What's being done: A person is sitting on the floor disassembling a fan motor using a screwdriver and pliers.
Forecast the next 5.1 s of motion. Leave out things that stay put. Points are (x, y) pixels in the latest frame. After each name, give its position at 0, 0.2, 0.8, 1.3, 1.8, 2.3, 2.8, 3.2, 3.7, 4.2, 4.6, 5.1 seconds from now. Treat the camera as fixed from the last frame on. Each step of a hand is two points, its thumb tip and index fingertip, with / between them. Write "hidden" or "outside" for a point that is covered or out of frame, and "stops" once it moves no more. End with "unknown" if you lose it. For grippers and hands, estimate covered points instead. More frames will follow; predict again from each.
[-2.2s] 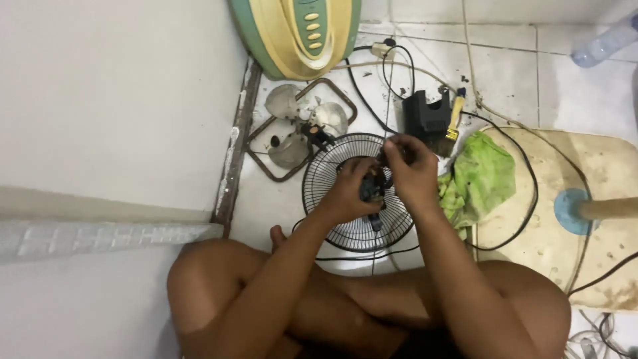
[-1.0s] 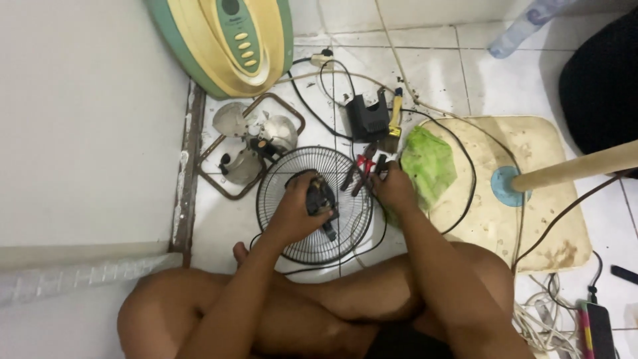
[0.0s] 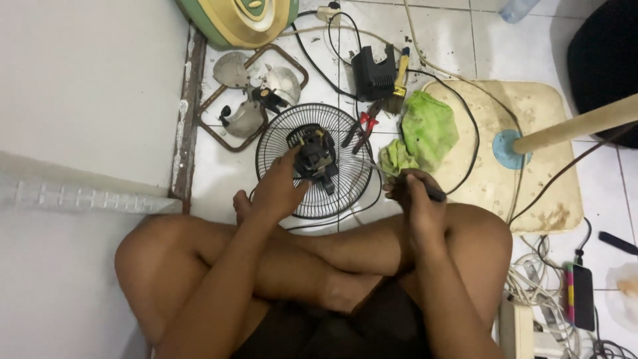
black-handled screwdriver: (419, 185) (396, 184) (360, 207) (359, 204) (354, 209) (350, 213) (383, 179) (369, 146) (358, 152) (353, 152) (352, 152) (335, 142)
left hand: (306, 180)/(296, 150) (330, 185)/(323, 158) (331, 221)/(337, 215) (327, 213)/(334, 206) (325, 217)/(326, 216) (329, 223)/(330, 221) (321, 201)/(309, 181) (309, 178)/(294, 153) (303, 172)/(297, 170) (303, 170)/(297, 137) (307, 173)/(302, 140) (309, 175)/(306, 144)
right hand: (412, 177)/(405, 173) (403, 177)/(393, 176) (361, 203)/(354, 200) (366, 195)/(358, 199) (360, 211)/(352, 203) (350, 220)/(347, 208) (366, 173)/(373, 173) (350, 144)/(357, 142) (340, 151)/(348, 148) (339, 150)/(345, 147) (338, 152)/(344, 148) (318, 148)/(334, 144)

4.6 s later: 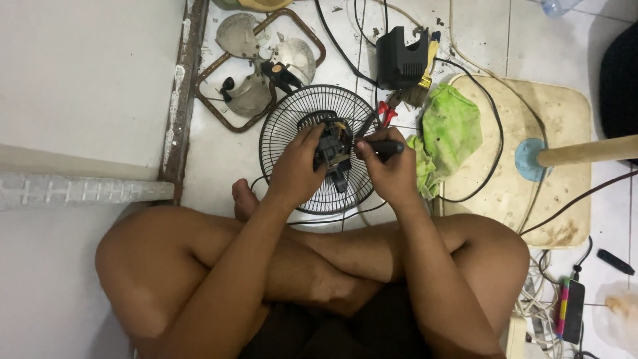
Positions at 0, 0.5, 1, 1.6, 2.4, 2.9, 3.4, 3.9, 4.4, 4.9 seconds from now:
black-handled screwdriver: (377, 147) (361, 134) (366, 138) (372, 140) (373, 141) (376, 132) (366, 136) (361, 135) (363, 132) (368, 131)
left hand: (322, 163)/(321, 125) (325, 165)/(324, 129) (317, 157)/(311, 130) (327, 161)/(323, 147) (326, 160)/(323, 146) (378, 146)/(388, 123) (372, 142)/(370, 135) (359, 145)/(356, 140) (360, 148)/(363, 129) (343, 139)/(331, 113)
right hand: (362, 144)/(368, 140) (341, 138)/(359, 135) (349, 147)/(357, 140) (355, 146)/(358, 139) (359, 154)/(359, 146) (367, 147)/(368, 141) (365, 121)/(394, 147) (369, 137)/(392, 150) (369, 142)/(383, 131) (374, 139)/(384, 133)

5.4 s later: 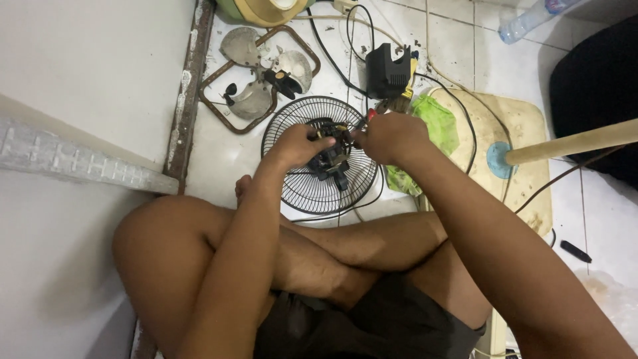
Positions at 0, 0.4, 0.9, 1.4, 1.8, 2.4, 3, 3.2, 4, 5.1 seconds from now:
black fan motor with wire grille: (326, 153) (327, 153) (330, 151) (326, 155) (325, 159) (342, 163) (343, 163) (343, 163) (325, 147) (319, 141)
black-handled screwdriver: (359, 133) (362, 130) (366, 129) (408, 163) (395, 149) (394, 161) (378, 150) (379, 149) (360, 164) (351, 171)
left hand: (333, 142)/(319, 141) (333, 143)/(319, 140) (327, 161)/(317, 146) (317, 168)/(311, 150) (321, 170)/(313, 156) (337, 177)/(332, 165) (345, 179)/(337, 173) (346, 178)/(337, 171) (325, 157)/(317, 144) (320, 167)/(318, 165)
right hand: (357, 139)/(381, 148) (363, 140)/(376, 138) (363, 139)/(381, 143) (415, 163)/(402, 164) (398, 164)/(398, 146) (390, 147)/(385, 156) (372, 154)/(367, 145) (371, 151)/(365, 143) (343, 169)/(349, 164) (340, 179)/(345, 173)

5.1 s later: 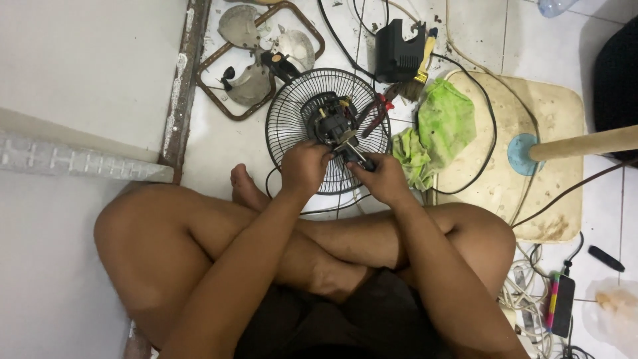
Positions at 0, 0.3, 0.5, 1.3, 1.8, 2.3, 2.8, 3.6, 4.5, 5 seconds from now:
black-handled screwdriver: (363, 161) (363, 161) (354, 169) (365, 139) (349, 118) (347, 115) (349, 114) (351, 112) stops
left hand: (330, 157)/(327, 154) (331, 158)/(328, 153) (323, 140)/(314, 119) (336, 139)/(320, 108) (336, 137)/(320, 107) (337, 136)/(319, 107) (332, 130)/(316, 102) (339, 129)/(322, 102) stops
right hand: (351, 169)/(357, 163) (350, 169)/(358, 162) (344, 178)/(352, 168) (360, 147)/(362, 139) (352, 133)/(365, 131) (355, 115)/(363, 120) (345, 122)/(347, 119) (340, 102)/(366, 92) (347, 103)/(368, 100) (360, 109)/(364, 96)

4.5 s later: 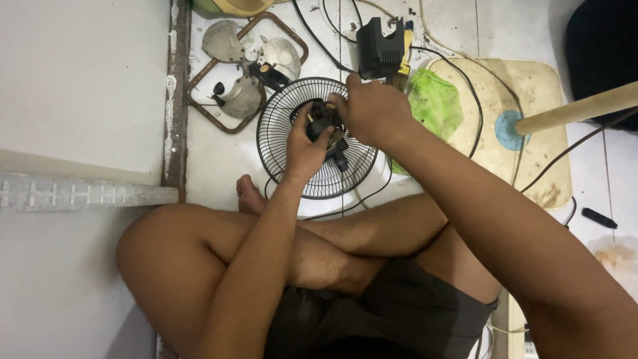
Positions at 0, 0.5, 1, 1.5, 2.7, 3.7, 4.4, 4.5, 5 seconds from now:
black-handled screwdriver: (343, 108) (345, 104) (345, 113) (349, 111) (353, 138) (350, 134) stops
left hand: (332, 128)/(313, 103) (333, 128)/(313, 103) (333, 128)/(313, 102) (332, 129)/(311, 103) (332, 138)/(313, 106) (327, 137)/(314, 105) stops
right hand: (337, 100)/(356, 96) (350, 104)/(352, 92) (356, 116)/(339, 88) (358, 124)/(356, 114) (336, 140)/(341, 141) (338, 135)/(339, 129) (341, 135)/(343, 130) stops

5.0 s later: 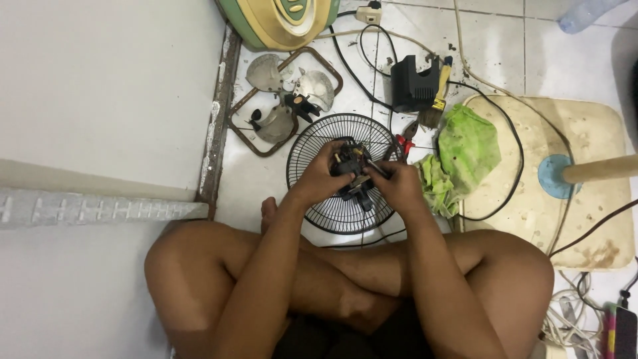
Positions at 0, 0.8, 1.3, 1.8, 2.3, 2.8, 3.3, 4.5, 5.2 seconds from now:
black-handled screwdriver: (380, 170) (379, 173) (380, 171) (381, 170) (380, 173) (381, 172) (381, 170) (385, 170) (386, 206)
left hand: (352, 179)/(344, 147) (353, 179)/(344, 148) (353, 179)/(344, 147) (354, 178)/(346, 148) (355, 177)/(346, 147) (355, 177)/(346, 146) (353, 175)/(345, 144) (354, 171)/(344, 137) (365, 194)/(361, 190)
right hand: (367, 172)/(373, 169) (368, 175)/(371, 170) (368, 176)/(373, 168) (370, 173)/(374, 168) (368, 177)/(371, 168) (368, 173)/(373, 166) (370, 172)/(373, 165) (374, 168)/(375, 161) (374, 185)/(369, 190)

